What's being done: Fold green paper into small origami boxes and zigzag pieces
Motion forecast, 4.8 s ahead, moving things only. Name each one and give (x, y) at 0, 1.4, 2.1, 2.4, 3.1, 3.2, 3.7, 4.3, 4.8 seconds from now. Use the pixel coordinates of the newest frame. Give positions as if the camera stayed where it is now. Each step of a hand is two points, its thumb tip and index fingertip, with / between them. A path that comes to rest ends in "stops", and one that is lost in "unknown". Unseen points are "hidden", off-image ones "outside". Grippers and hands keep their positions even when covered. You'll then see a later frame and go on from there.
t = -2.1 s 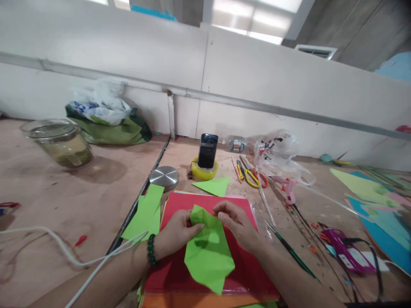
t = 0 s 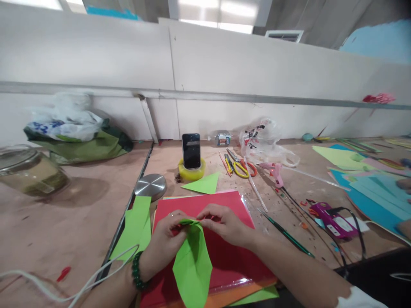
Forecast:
creased green origami paper: (193, 262) (199, 272) (202, 273) (206, 270) (204, 279) (205, 280) (209, 281) (205, 283) (200, 276)
left hand: (190, 225)/(196, 229) (188, 238)/(191, 247) (186, 238)/(192, 243) (193, 239)/(191, 249) (189, 243)/(194, 250) (189, 242)/(194, 249) (197, 246)/(193, 255) (190, 244)/(191, 255) (197, 258)/(214, 230)
right hand: (199, 220)/(198, 223) (202, 209)/(200, 230) (202, 259)/(199, 237) (208, 233)/(206, 240) (195, 239)/(199, 241) (196, 241)/(200, 243) (208, 238)/(202, 243) (205, 244)/(204, 243) (206, 230)/(205, 234)

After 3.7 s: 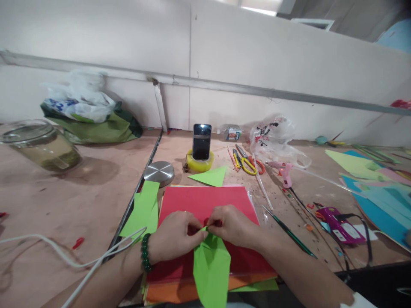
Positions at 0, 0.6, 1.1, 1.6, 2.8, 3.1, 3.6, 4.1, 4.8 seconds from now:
creased green origami paper: (211, 266) (208, 267) (204, 260) (202, 266) (209, 267) (211, 254) (205, 228) (205, 248) (209, 243)
left hand: (202, 233)/(198, 240) (195, 231)/(195, 241) (203, 243)/(220, 220) (199, 237)/(190, 239) (203, 220)/(200, 239) (203, 223)/(219, 213) (212, 249)/(209, 195) (210, 235)/(209, 201) (208, 210)/(217, 220)
right hand: (212, 227)/(206, 231) (209, 232)/(208, 232) (212, 219)/(211, 223) (207, 229)/(206, 230) (207, 223)/(210, 229) (215, 216)/(211, 218) (219, 214)/(210, 214) (215, 211)/(210, 214) (212, 217)/(212, 224)

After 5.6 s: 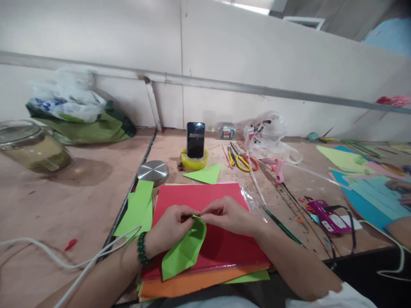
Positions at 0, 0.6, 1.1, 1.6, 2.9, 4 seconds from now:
creased green origami paper: (186, 248) (197, 233) (204, 235) (202, 231) (199, 247) (194, 246)
left hand: (194, 220)/(205, 221) (189, 197)/(205, 193) (198, 220)/(211, 203) (204, 235)/(207, 197) (197, 221)/(205, 211) (196, 207)/(212, 204)
right hand: (201, 218)/(200, 224) (208, 210)/(204, 215) (208, 215)/(200, 214) (209, 213)/(204, 219) (204, 212)/(207, 219) (209, 215)/(200, 218)

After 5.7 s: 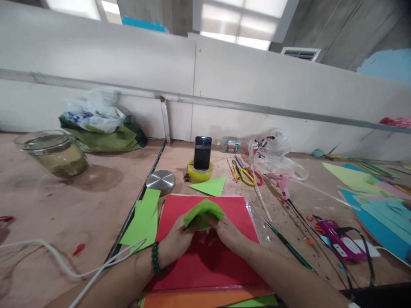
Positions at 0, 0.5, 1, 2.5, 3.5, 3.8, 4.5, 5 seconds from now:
creased green origami paper: (204, 214) (200, 222) (197, 230) (207, 268) (203, 209) (204, 217) (208, 242) (206, 230)
left hand: (208, 216)/(210, 233) (212, 240)/(216, 222) unknown

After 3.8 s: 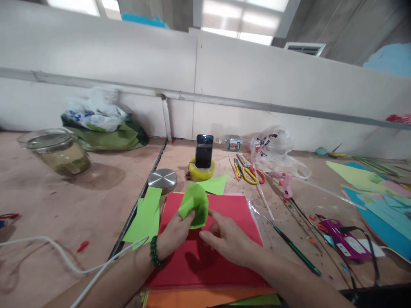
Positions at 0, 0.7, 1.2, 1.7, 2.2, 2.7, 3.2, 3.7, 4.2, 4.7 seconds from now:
creased green origami paper: (206, 216) (210, 240) (208, 228) (210, 233) (208, 227) (210, 234) (210, 238) (211, 240) (212, 242) (213, 248)
right hand: (204, 229)/(202, 218) (215, 231)/(216, 231) (219, 223)/(218, 221) (225, 224)/(217, 222) (222, 223)/(213, 230) (220, 224)/(211, 226) (219, 224)/(212, 227) (223, 223)/(214, 231) (222, 227)/(216, 233) (219, 228)/(211, 227)

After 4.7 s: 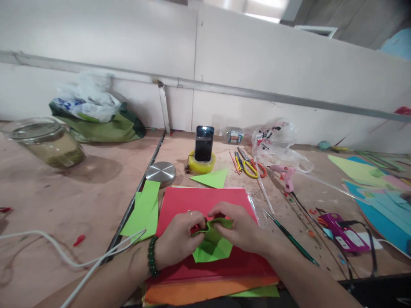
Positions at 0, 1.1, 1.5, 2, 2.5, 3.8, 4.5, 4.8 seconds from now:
creased green origami paper: (213, 242) (211, 235) (209, 232) (215, 229) (213, 233) (211, 237) (207, 229) (209, 232)
left hand: (196, 232)/(201, 236) (198, 227)/(201, 227) (194, 228)/(199, 229) (200, 229)/(203, 240) (206, 234)/(208, 240) (194, 233)/(200, 233) (204, 222)/(204, 214) (206, 223)/(204, 222)
right hand: (219, 223)/(210, 222) (225, 224)/(214, 235) (228, 225)/(218, 234) (216, 225)/(213, 222) (214, 228)/(209, 228) (219, 223)/(214, 224) (211, 225)/(209, 195) (213, 221)/(208, 206)

